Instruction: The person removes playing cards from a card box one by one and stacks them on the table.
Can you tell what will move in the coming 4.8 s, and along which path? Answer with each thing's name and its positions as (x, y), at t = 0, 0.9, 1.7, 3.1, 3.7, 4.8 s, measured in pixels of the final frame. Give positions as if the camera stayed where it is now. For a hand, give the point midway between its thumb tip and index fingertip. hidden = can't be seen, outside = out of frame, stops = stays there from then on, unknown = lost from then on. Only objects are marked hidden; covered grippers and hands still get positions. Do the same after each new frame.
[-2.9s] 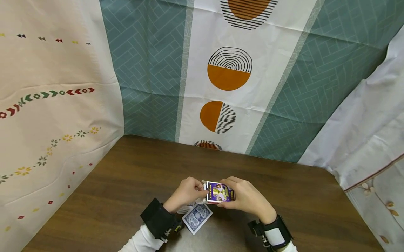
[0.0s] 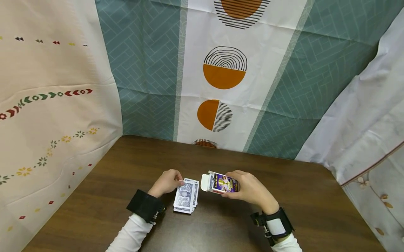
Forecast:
blue-backed playing card: hidden (207, 183) (187, 171) (177, 194) stops
blue-backed playing card: hidden hidden hidden hidden (207, 181) (182, 183)
left hand: (180, 184) (205, 189) (176, 170) (206, 191) (206, 188) (179, 172)

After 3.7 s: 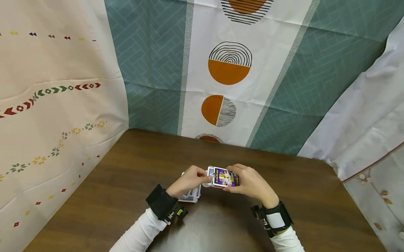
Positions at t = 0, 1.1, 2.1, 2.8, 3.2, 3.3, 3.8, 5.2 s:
blue-backed playing card: (211, 174) (187, 176) (181, 189) (181, 189) (181, 189) (181, 189) (181, 189) hidden
blue-backed playing card: hidden hidden hidden hidden (206, 176) (205, 176) (196, 173) (188, 186)
left hand: (209, 181) (183, 165) (193, 172) (206, 186) (202, 181) (199, 179) (186, 174) (184, 170)

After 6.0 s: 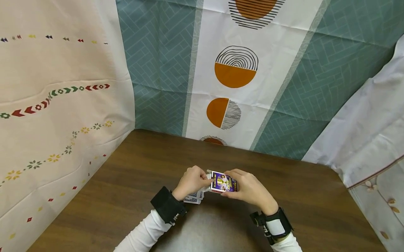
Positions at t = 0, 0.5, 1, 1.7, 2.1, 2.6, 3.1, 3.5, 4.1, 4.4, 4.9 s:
blue-backed playing card: hidden (208, 175) (201, 169) (187, 172) (192, 187) (188, 185) stops
left hand: (208, 184) (201, 175) (191, 165) (184, 160) (189, 177) (184, 176) (182, 176) (189, 173) (208, 185) (208, 185) (198, 177)

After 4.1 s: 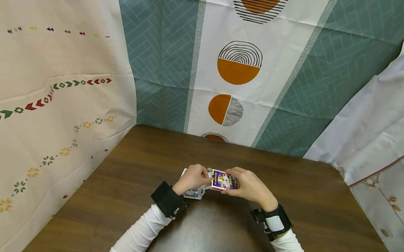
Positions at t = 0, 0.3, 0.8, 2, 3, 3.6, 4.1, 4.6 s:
blue-backed playing card: hidden (211, 174) (206, 174) (186, 170) (188, 181) (188, 183) stops
blue-backed playing card: hidden hidden hidden hidden hidden hidden (208, 178) (202, 172)
left hand: (207, 183) (207, 183) (197, 175) (184, 158) (184, 171) (206, 183) (203, 182) (190, 170)

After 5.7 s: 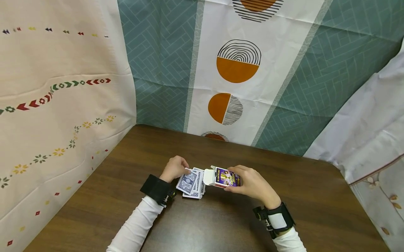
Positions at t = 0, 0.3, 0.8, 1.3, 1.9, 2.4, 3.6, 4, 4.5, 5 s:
blue-backed playing card: hidden hidden hidden hidden (210, 175) (210, 174) (189, 171) (190, 177) hidden hidden
left hand: (187, 171) (185, 172) (194, 170) (207, 184) (209, 182) (210, 179) (184, 164) (183, 170) (206, 177) (208, 181)

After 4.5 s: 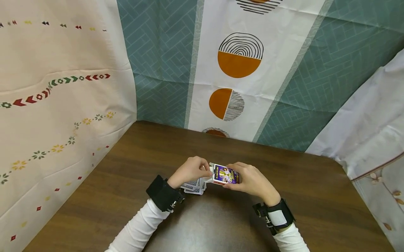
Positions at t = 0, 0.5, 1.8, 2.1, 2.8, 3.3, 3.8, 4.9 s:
blue-backed playing card: hidden hidden (192, 164) (190, 170) (189, 175) (186, 179) stops
left hand: (207, 174) (209, 178) (187, 155) (188, 160) (185, 167) (202, 173) (206, 179) (194, 166)

